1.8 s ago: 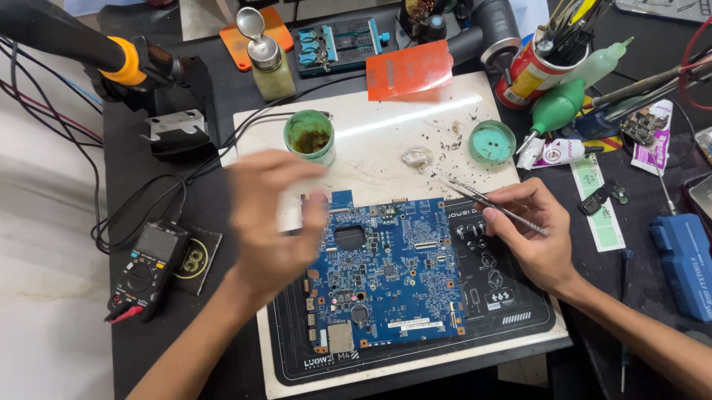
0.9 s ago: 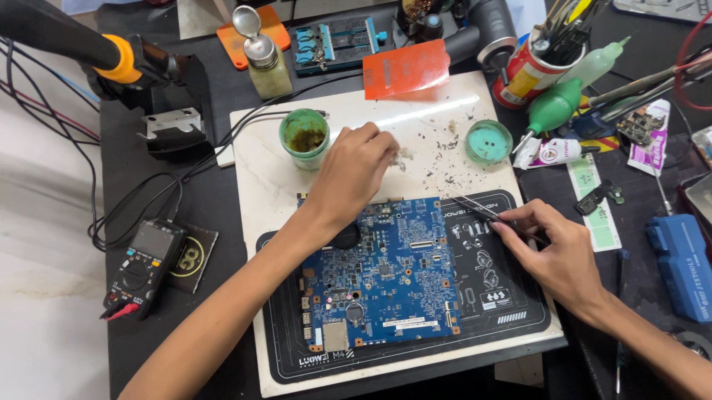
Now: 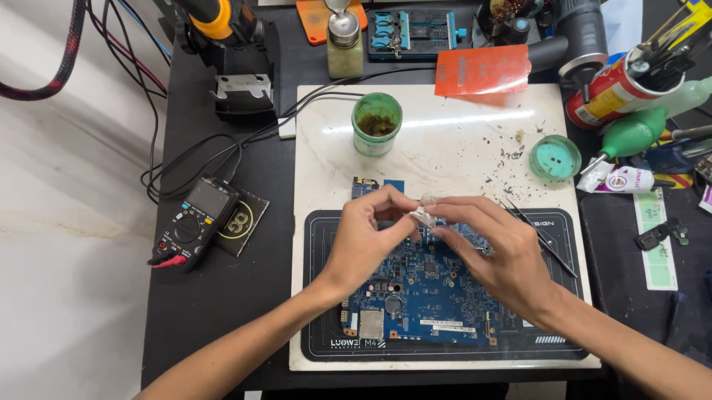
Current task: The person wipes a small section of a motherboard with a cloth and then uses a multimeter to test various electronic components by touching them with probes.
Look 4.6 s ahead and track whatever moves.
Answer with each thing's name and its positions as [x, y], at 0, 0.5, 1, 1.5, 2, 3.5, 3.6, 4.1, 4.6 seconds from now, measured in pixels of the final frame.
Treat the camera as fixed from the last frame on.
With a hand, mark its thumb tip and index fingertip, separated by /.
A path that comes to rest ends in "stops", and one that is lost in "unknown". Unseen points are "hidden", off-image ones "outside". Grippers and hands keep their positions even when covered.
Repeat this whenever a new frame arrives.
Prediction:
small crumpled white cloth: [424, 213] [458, 190] [428, 210] [442, 212] [445, 210] [454, 205] [458, 201] [427, 205] [423, 207]
left hand: [417, 218]/[423, 212] [364, 217]/[371, 199] [382, 233]/[364, 179] [387, 235]/[366, 180] stops
right hand: [440, 238]/[434, 211] [474, 206]/[466, 187] [448, 224]/[437, 205] [457, 225]/[452, 208] [458, 225]/[452, 209] [469, 219]/[461, 206] [473, 213]/[465, 200] [441, 211]/[436, 201] [437, 213]/[434, 204]

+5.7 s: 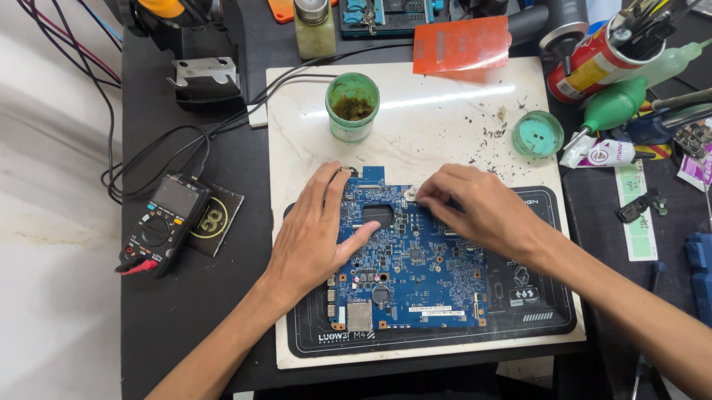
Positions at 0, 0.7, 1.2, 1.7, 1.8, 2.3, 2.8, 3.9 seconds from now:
small crumpled white cloth: [411, 194] [415, 185] [419, 184] [424, 187] [434, 178] [447, 142] stops
left hand: [376, 227]/[344, 171] [375, 227]/[343, 171] [374, 229]/[341, 174] [376, 228]/[344, 173] [376, 228]/[344, 172] [377, 225]/[347, 172] [278, 232]/[248, 199] [181, 238]/[165, 252]
right hand: [427, 207]/[424, 198] [433, 196]/[430, 187] [428, 193]/[431, 184] [435, 194]/[437, 185] [443, 180]/[444, 172] [476, 147]/[447, 119] [330, 231]/[353, 222] [262, 260]/[277, 241]

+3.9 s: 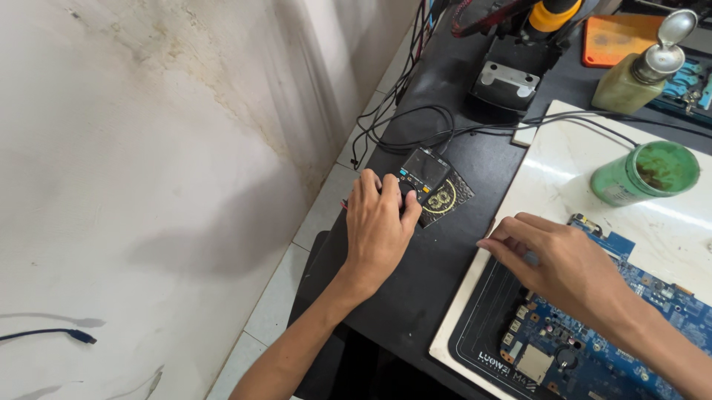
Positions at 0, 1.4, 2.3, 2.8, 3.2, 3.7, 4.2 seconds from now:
red multimeter probe with lead: hidden hidden hidden hidden hidden [435, 383] [654, 347]
left hand: [412, 194]/[395, 198] [337, 199]/[340, 193] [236, 211]/[211, 226] [351, 214]/[368, 189] [363, 282]/[371, 293] [350, 329]/[387, 364] outside/[356, 382]
right hand: [479, 249]/[492, 242] [432, 261]/[424, 236] [368, 234]/[366, 215] [326, 311]/[339, 288] [447, 200]/[410, 222] outside/[441, 396] [632, 394]/[608, 354]

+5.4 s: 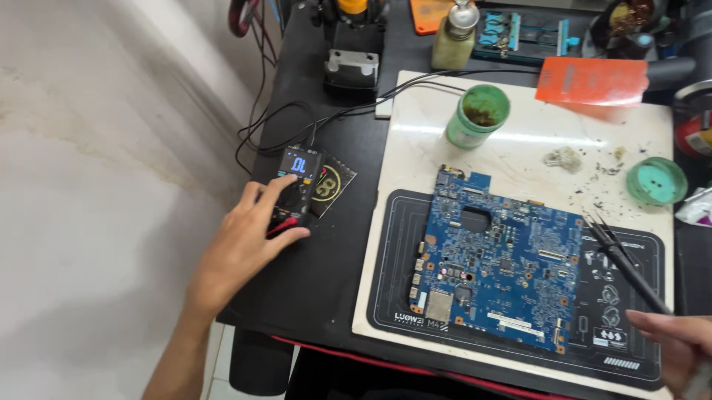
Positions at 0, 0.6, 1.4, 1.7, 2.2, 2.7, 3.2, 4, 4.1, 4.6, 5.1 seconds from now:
black digital multimeter: [294, 189] [279, 195] stops
red multimeter probe with lead: hidden hidden [562, 327] [589, 308] [677, 246] [603, 242] [584, 224] [577, 222] stops
black multimeter probe with lead: [634, 278] [594, 253] [499, 325] [629, 283] [625, 282] [534, 217] [491, 189] [490, 194] stops
left hand: [308, 231]/[291, 175] [233, 280]/[208, 266] [195, 276]/[201, 268] [210, 282]/[212, 272] [448, 290]/[454, 260] [516, 195]/[533, 171] [504, 198]/[511, 185] [499, 205]/[512, 194] [499, 206]/[511, 193] [505, 208]/[515, 195] [507, 203]/[514, 193]
right hand: [650, 332]/[646, 309] [592, 286]/[587, 273] [548, 379]/[519, 351] [609, 295]/[610, 273] [630, 295]/[653, 276] [570, 277]/[602, 282] [567, 219]/[575, 192] [557, 222]/[558, 212] stops

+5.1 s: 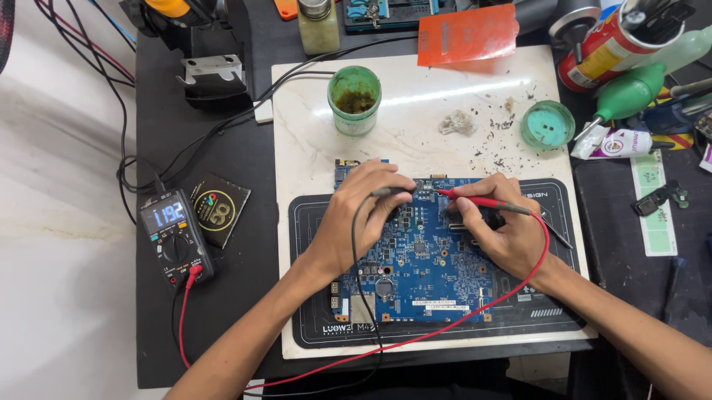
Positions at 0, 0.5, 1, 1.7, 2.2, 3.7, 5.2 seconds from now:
red multimeter probe with lead: [481, 201] [482, 202] [479, 204] [468, 221] [466, 222] [460, 236] [462, 235]
black multimeter probe with lead: [392, 191] [388, 190] [388, 191] [382, 191] [383, 189] [383, 191] [294, 216]
left hand: [405, 198]/[410, 186] [404, 195]/[403, 189] [401, 194]/[400, 191] [397, 194]/[399, 190] [396, 194]/[401, 192] [398, 195]/[401, 189] [314, 221]/[322, 228]
right hand: [462, 204]/[461, 193] [462, 207]/[461, 194] [461, 206]/[460, 194] [451, 228]/[447, 215] [447, 227]/[445, 217] [444, 244]/[438, 231] [442, 239]/[442, 230]

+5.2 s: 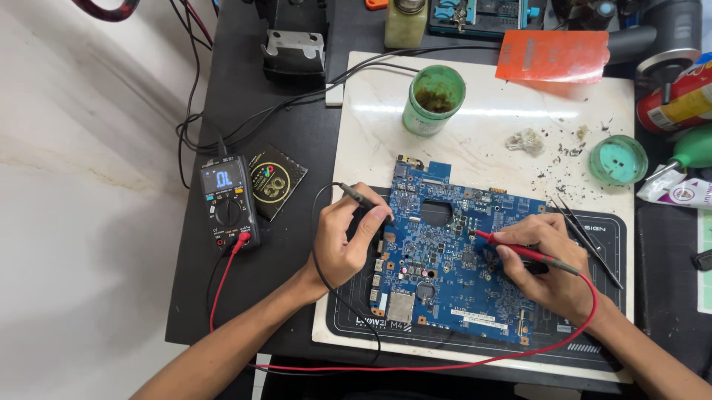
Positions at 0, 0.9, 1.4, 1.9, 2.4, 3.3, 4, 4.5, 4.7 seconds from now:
red multimeter probe with lead: [523, 251] [524, 249] [521, 270] [506, 272] [505, 270] [505, 269] [506, 268] [589, 271] [595, 296]
black multimeter probe with lead: [363, 200] [375, 207] [375, 208] [397, 230] [404, 238] [405, 239] [405, 238] [407, 227] [455, 234]
left hand: [383, 209]/[387, 217] [390, 214]/[386, 225] [390, 214]/[385, 225] [421, 245]/[425, 236] [426, 252]/[433, 238] [427, 251]/[432, 242] [427, 251]/[432, 242] [435, 232]/[436, 221] [479, 246]/[485, 233]
right hand: [500, 251]/[502, 242] [502, 249]/[506, 240] [494, 267]/[498, 256] [483, 273]/[486, 260] [483, 273]/[486, 261] [483, 272]/[485, 261] [482, 271]/[485, 259] [571, 268]/[574, 253] [571, 292]/[578, 276]

